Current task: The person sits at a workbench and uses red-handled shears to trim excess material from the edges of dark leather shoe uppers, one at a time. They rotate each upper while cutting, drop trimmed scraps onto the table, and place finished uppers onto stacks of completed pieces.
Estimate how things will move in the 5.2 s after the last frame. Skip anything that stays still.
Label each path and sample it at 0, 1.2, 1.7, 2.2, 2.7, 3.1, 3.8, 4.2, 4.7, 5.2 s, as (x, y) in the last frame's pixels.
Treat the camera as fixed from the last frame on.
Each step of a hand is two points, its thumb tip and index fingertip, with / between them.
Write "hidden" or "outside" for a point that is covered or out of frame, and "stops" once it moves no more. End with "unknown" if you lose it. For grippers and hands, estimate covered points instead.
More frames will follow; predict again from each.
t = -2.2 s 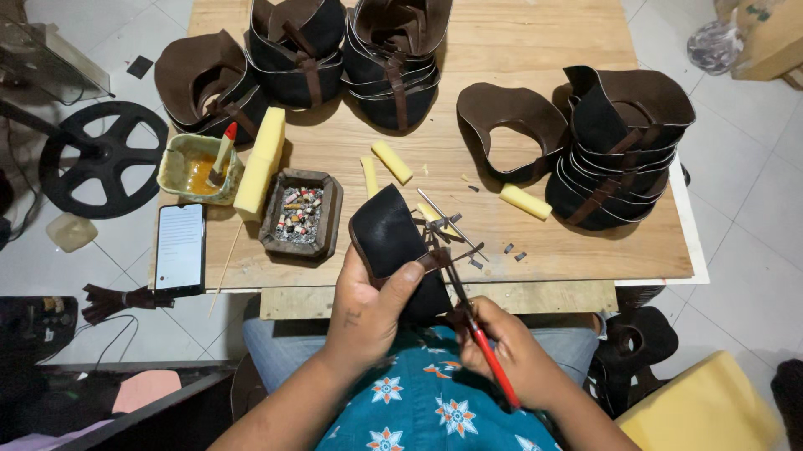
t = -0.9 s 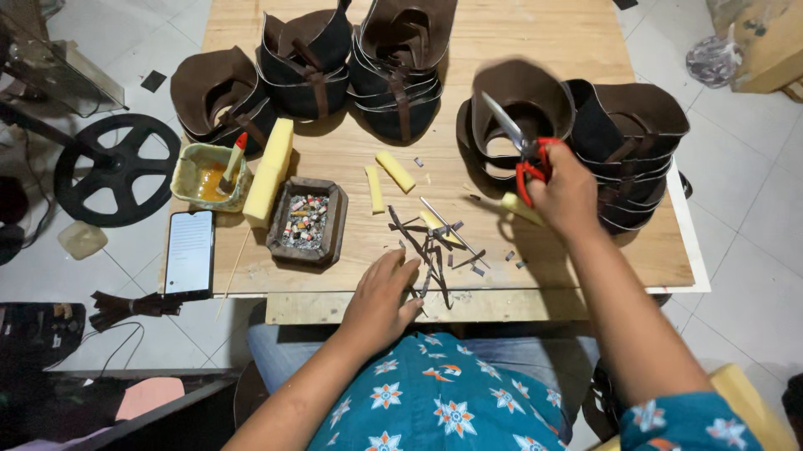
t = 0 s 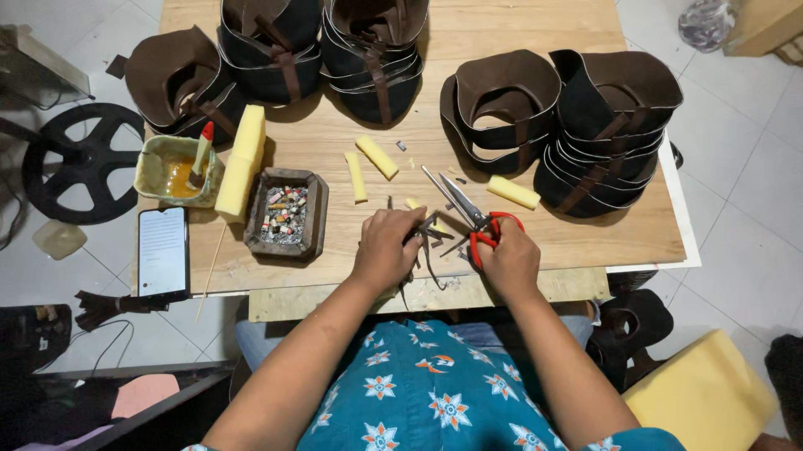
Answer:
red-handled shears: (481, 225) (487, 217) (490, 216) (491, 215) (502, 216) (500, 214) (497, 211) (494, 212) (497, 213) (506, 240)
black leather shoe upper with brown strap: hidden hidden hidden hidden hidden hidden (393, 20) (401, 33) (430, 10) (380, 198)
yellow foam strip: hidden (388, 224) (395, 136) (393, 144) stops
thick yellow foam strip: (376, 157) (376, 157) (388, 129) (389, 149) stops
tapered yellow foam scrap: (429, 217) (429, 217) (429, 217) (429, 217) (464, 253) (465, 298) stops
bunch of dark leather trimmings: (427, 241) (431, 246) (431, 246) (431, 246) (440, 271) (436, 300) stops
left hand: (423, 237)/(425, 205) (394, 243)/(376, 230) (389, 150)/(362, 110) (382, 172)/(388, 133) (466, 259)/(472, 223) (443, 236)/(444, 228) (417, 65)/(406, 58) (421, 86)/(407, 56) (429, 7)/(428, 1) (411, 245)/(418, 225)
right hand: (474, 228)/(490, 216) (482, 226)/(498, 217) (482, 222)/(500, 214) (484, 222)/(501, 214) (484, 219)/(508, 211) (483, 218)/(506, 215) (486, 224)/(503, 220) (483, 224)/(504, 219) (485, 220)/(506, 213) (473, 256)/(486, 233)

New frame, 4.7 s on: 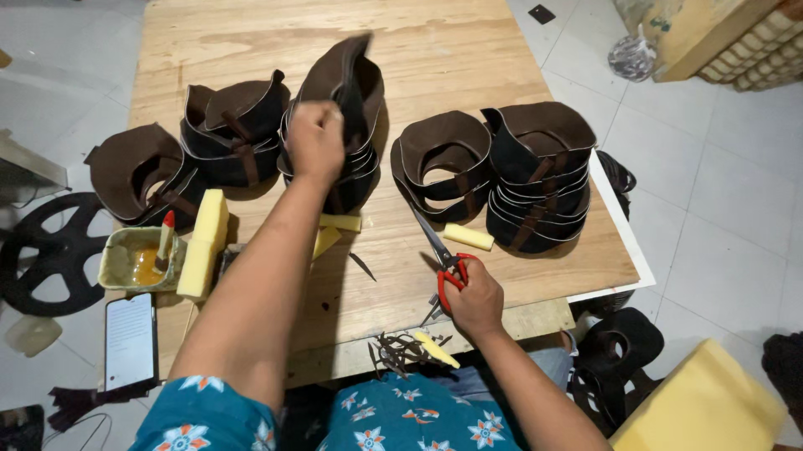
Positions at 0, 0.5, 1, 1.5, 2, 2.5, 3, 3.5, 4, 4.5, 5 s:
red-handled shears: (448, 262) (453, 289) (493, 317) (426, 379) (422, 379) (417, 371) (412, 371) (418, 373) (485, 312) (437, 342) (423, 370)
black leather shoe upper with brown strap: (351, 100) (319, 271) (385, 282) (332, 318) (330, 313) (332, 310) (330, 307) (321, 301) (363, 292) (342, 298) (318, 296)
left hand: (349, 99)/(348, 94) (353, 311)/(357, 291) (371, 355)/(343, 307) (355, 339)/(353, 300) (352, 335)/(350, 299) (364, 340)/(363, 305) (361, 341)/(362, 303) (342, 347)/(344, 288) (381, 357)/(390, 330) (368, 324)/(369, 312) (336, 311)/(319, 272)
right hand: (438, 270)/(456, 261) (425, 308)/(435, 284) (429, 345)/(451, 321) (427, 416)/(406, 383) (428, 407)/(411, 402) (428, 404)/(411, 399) (433, 400)/(414, 415) (420, 412)/(426, 408) (425, 344)/(439, 318) (412, 384)/(411, 338) (427, 409)/(424, 401)

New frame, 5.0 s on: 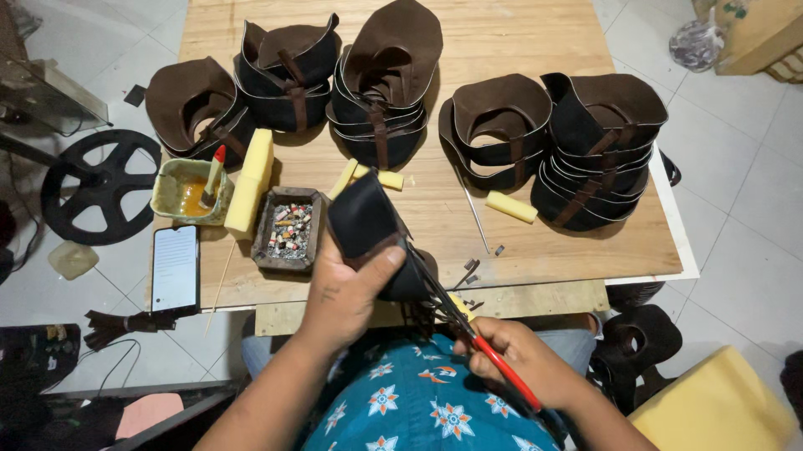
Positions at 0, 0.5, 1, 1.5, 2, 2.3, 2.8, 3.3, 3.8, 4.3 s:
red-handled shears: (464, 326) (459, 323) (466, 326) (467, 322) (467, 322) (475, 320) (470, 326) (525, 262) (486, 129) (484, 288)
black leather shoe upper with brown strap: (379, 236) (395, 258) (410, 270) (419, 271) (420, 275) (409, 264) (404, 260) (462, 207) (492, 110) (492, 101)
left hand: (397, 252)/(381, 213) (415, 275)/(398, 232) (428, 281)/(414, 236) (439, 293)/(427, 244) (442, 299)/(429, 250) (426, 289)/(416, 241) (432, 285)/(418, 248) (447, 316)/(440, 258) (428, 307)/(420, 267) (389, 138)/(390, 113)
right hand: (466, 362)/(461, 355) (473, 350)/(450, 357) (472, 348)/(453, 356) (464, 348)/(443, 342) (459, 348)/(444, 340) (465, 352)/(452, 329) (458, 355)/(454, 343) (479, 300)/(493, 253) (515, 155)/(513, 132) (475, 310)/(491, 294)

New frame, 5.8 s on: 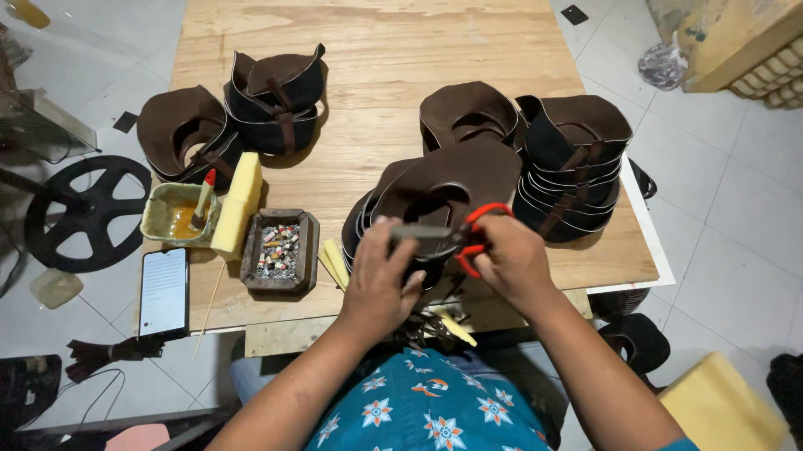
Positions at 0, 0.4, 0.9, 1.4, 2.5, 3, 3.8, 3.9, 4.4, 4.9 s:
red-handled shears: (457, 236) (543, 244) (473, 343) (465, 346) (457, 338) (452, 337) (456, 354) stops
black leather shoe upper with brown strap: (449, 194) (438, 243) (394, 266) (384, 261) (384, 257) (383, 272) (380, 276) (380, 276) (375, 272) (389, 275)
left hand: (420, 278)/(414, 240) (420, 294)/(412, 241) (406, 283)/(392, 226) (399, 284)/(382, 235) (399, 288)/(389, 239) (400, 306)/(402, 250) (377, 284)/(386, 240) (375, 282)/(385, 236) (376, 279)/(379, 238) (391, 289)/(393, 244)
right hand: (480, 248)/(478, 220) (497, 281)/(517, 257) (473, 376)/(452, 347) (473, 372)/(446, 367) (473, 368)/(451, 375) (472, 367)/(449, 378) (463, 391)/(447, 382) (470, 389)/(450, 387) (467, 385)/(454, 393) (462, 386)/(447, 376)

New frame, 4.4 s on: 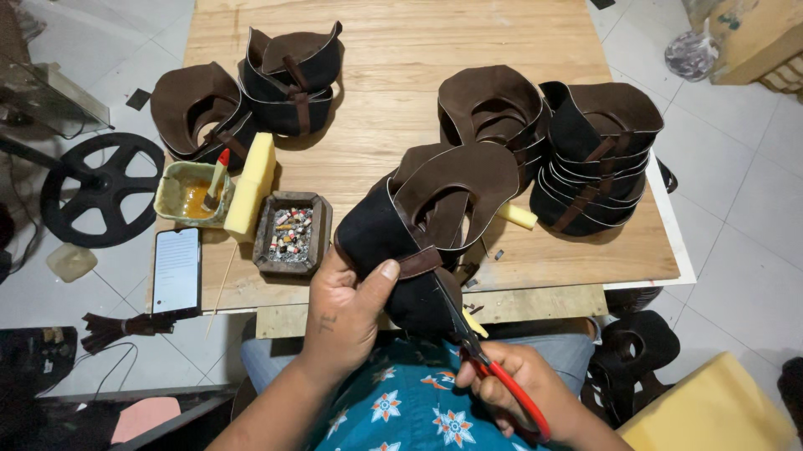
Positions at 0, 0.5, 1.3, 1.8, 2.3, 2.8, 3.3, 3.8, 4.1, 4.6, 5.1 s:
red-handled shears: (473, 348) (478, 346) (469, 338) (466, 341) (468, 344) (484, 338) (473, 343) (533, 291) (575, 190) (439, 231) (508, 253)
black leather shoe upper with brown strap: (395, 261) (409, 265) (402, 267) (403, 282) (411, 282) (401, 262) (388, 248) (408, 245) (478, 116) (480, 92) (480, 92)
black leather shoe upper with brown strap: (459, 185) (459, 185) (459, 185) (459, 185) (459, 185) (459, 185) (459, 185) (459, 185) (459, 185) (446, 192) (395, 245)
left hand: (396, 268)/(399, 226) (411, 278)/(414, 233) (422, 283)/(417, 236) (422, 292)/(407, 235) (438, 308)/(420, 246) (432, 303)/(408, 241) (430, 288)/(401, 223) (452, 330)/(453, 284) (447, 308)/(420, 245) (422, 308)/(407, 260) (434, 286)/(438, 249)
right hand: (483, 379)/(467, 385) (478, 380)/(461, 368) (460, 385)/(456, 364) (456, 389)/(455, 370) (462, 382)/(453, 361) (480, 380)/(458, 344) (461, 376)/(454, 354) (482, 339)/(497, 294) (524, 218)/(546, 200) (466, 260)/(466, 234) (473, 303)/(480, 268)

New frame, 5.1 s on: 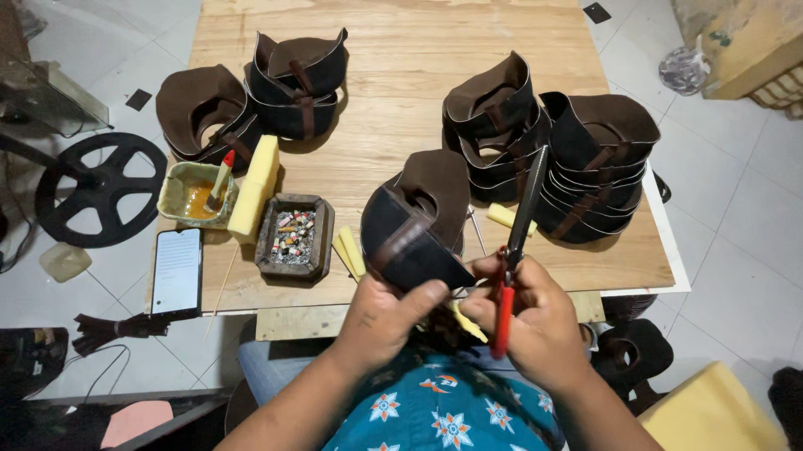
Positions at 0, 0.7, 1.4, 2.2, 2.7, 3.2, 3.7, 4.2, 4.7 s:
red-handled shears: (512, 257) (476, 334) (477, 342) (477, 345) (475, 343) (466, 322) (575, 253) (530, 279) (471, 326)
black leather shoe upper with brown strap: (412, 244) (399, 255) (404, 255) (395, 247) (390, 247) (385, 232) (435, 253) (406, 231) (371, 225)
left hand: (441, 288)/(444, 252) (425, 291)/(426, 251) (407, 281)/(393, 217) (404, 281)/(389, 219) (401, 280)/(388, 224) (380, 257)/(375, 193) (437, 298)/(442, 249) (433, 275)/(425, 237) (386, 246)/(383, 223)
right hand: (477, 306)/(484, 271) (479, 371)/(463, 361) (492, 370)/(467, 377) (496, 371)/(468, 385) (493, 360)/(468, 386) (466, 355)/(466, 353) (493, 287)/(515, 258) (490, 324)/(484, 292) (479, 349)/(479, 352)

